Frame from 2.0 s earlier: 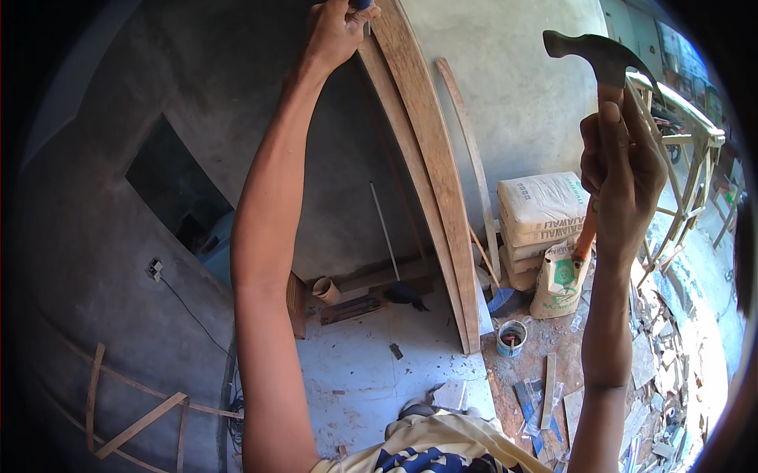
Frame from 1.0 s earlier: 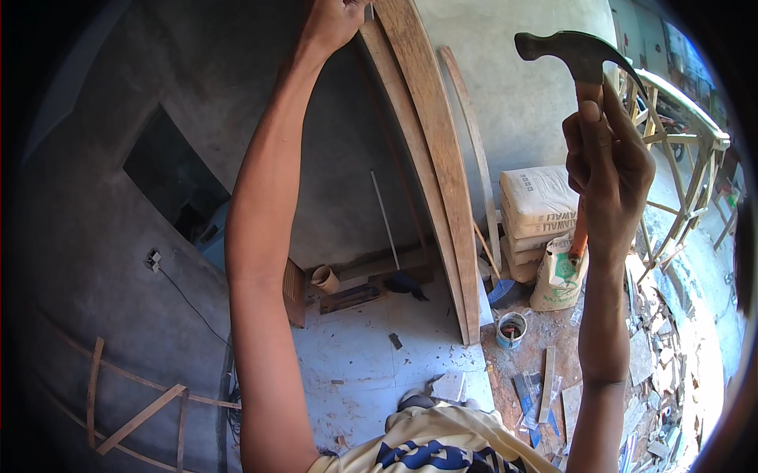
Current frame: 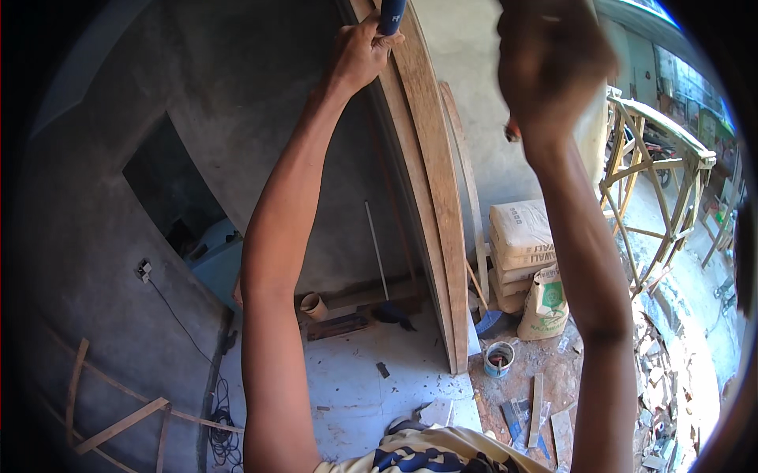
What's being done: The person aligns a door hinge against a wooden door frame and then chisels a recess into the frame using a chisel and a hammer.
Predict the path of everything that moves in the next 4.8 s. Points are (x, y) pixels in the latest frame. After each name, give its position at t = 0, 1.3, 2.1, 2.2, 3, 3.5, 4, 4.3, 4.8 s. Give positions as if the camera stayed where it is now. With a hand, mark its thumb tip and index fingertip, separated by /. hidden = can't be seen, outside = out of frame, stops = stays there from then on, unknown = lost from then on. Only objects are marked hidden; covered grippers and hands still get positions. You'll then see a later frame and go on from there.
claw hammer with orange handle: (509, 59) (608, 162) (590, 165) (589, 164) (535, 89) (518, 81) (550, 94) (629, 127) (594, 155)
chisel with blue handle: (388, 24) (380, 30) (381, 40) (384, 41) (390, 31) (386, 28) (391, 30) (335, 43) (374, 31)
left hand: (399, 34)/(388, 26) (393, 30)/(383, 28) (395, 28)/(384, 24) (396, 29)/(384, 25) (395, 18)/(382, 15) (398, 27)/(387, 26) (404, 38)/(397, 33) (371, 35)/(367, 38) (393, 31)/(379, 31)
right hand: outside (607, 171)/(604, 143) (592, 172)/(594, 142) (590, 172)/(592, 141) (539, 87)/(542, 59) outside outside (628, 127)/(622, 97) (597, 161)/(601, 132)

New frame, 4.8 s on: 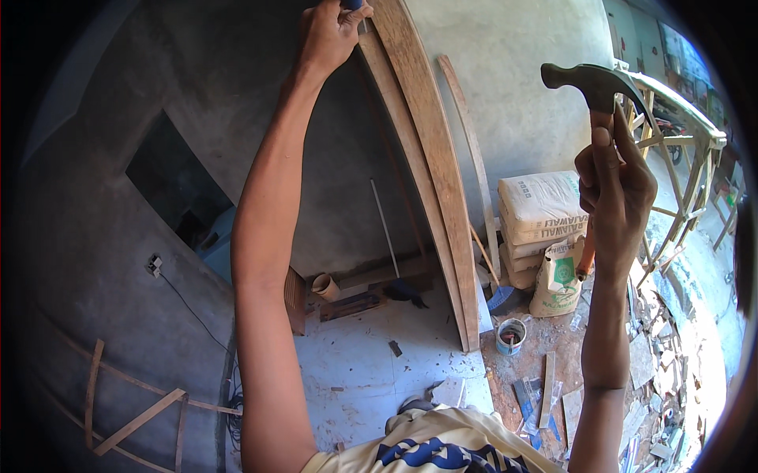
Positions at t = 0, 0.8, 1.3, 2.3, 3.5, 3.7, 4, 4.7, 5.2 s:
claw hammer with orange handle: (600, 123) (579, 125) (581, 132) hidden (578, 350) (561, 350) (552, 345) (551, 336) (543, 291)
chisel with blue handle: (354, 6) (348, 16) (343, 20) (364, 4) outside outside (326, 5) (339, 9) (352, 25)
left hand: (374, 4)/(361, 6) (366, 5)/(354, 5) (352, 2)/(343, 4) (373, 6)/(362, 8) outside (282, 11)/(285, 11) (341, 3)/(336, 8) (351, 8)/(346, 14) (361, 20)/(344, 27)
right hand: (603, 130)/(607, 99) (578, 134)/(580, 103) (579, 140)/(582, 110) unknown

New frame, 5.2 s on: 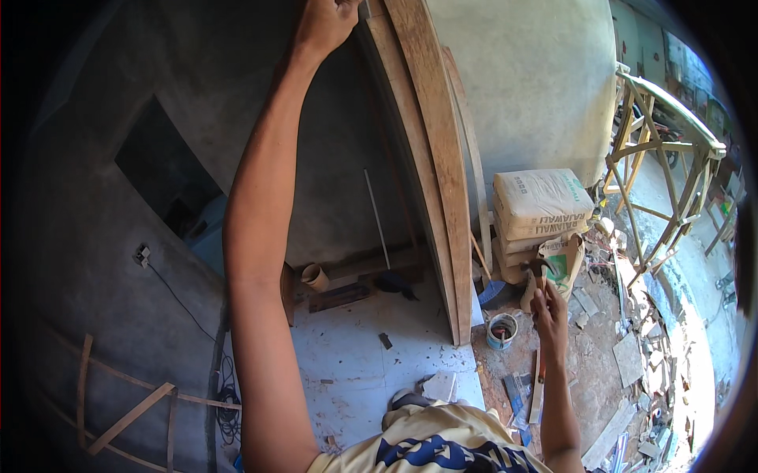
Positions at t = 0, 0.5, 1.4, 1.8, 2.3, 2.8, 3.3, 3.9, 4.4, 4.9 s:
claw hammer with orange handle: (541, 290) (542, 237) (549, 17) (677, 112) (643, 124) (630, 62) (678, 177) (562, 407) (517, 359) (462, 363)
chisel with blue handle: (359, 6) outside outside outside outside outside outside (277, 151) (360, 293) (350, 276)
left hand: (370, 1)/(350, 8) outside outside outside outside outside outside (304, 126)/(283, 112) (363, 283)/(369, 281) (351, 268)/(359, 264)
right hand: (538, 288)/(534, 284) (539, 241)/(537, 227) outside (677, 112)/(656, 79) (642, 132)/(638, 96) outside (671, 177)/(667, 146) (565, 398)/(570, 394) (513, 359)/(519, 354) (459, 364)/(465, 357)

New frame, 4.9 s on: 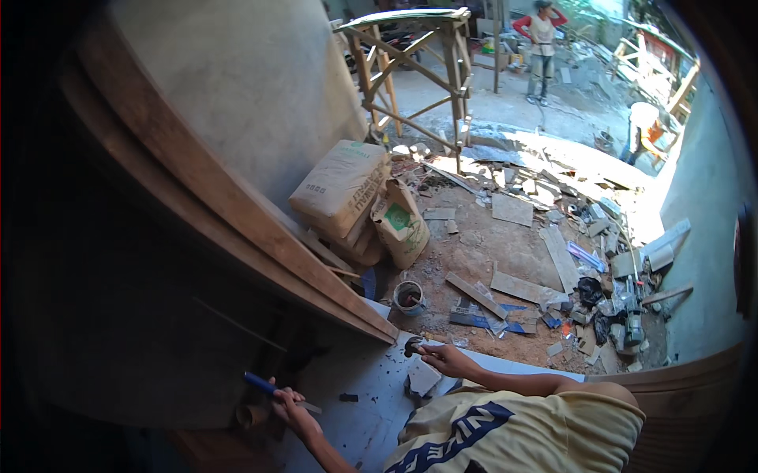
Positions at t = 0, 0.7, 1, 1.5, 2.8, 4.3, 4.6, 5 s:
claw hammer with orange handle: (424, 351) (473, 294) (480, 297) (488, 308) (493, 309) (486, 306) (476, 315) (468, 317)
chisel with blue handle: (280, 393) (270, 140) (281, 133) (282, 101) (259, 74) (249, 67) (198, 126) (108, 196)
left hand: (274, 387)/(274, 376) (295, 110)/(254, 145) (274, 98)/(256, 140) (283, 78)/(268, 108) (255, 56)/(252, 73) (274, 23)/(268, 60) (187, 105)/(190, 123) (95, 145)/(127, 181)
right hand: (424, 355)/(420, 345) (469, 295)/(464, 291) (476, 301)/(473, 297) (483, 309)/(481, 308) (490, 314)/(485, 307) (481, 311)/(479, 307) (468, 318)/(466, 309) (463, 317)/(461, 310)

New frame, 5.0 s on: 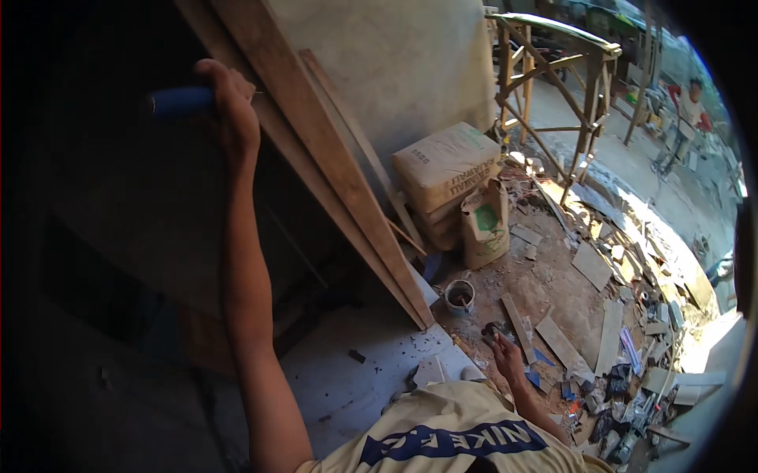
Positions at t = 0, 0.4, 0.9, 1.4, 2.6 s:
chisel with blue handle: (204, 99) (185, 83) (205, 69) (209, 70) (290, 179)
left hand: (201, 55)/(226, 92) (184, 42)/(203, 91) (211, 46)/(221, 88) (221, 43)/(227, 75) (324, 166)/(282, 161)

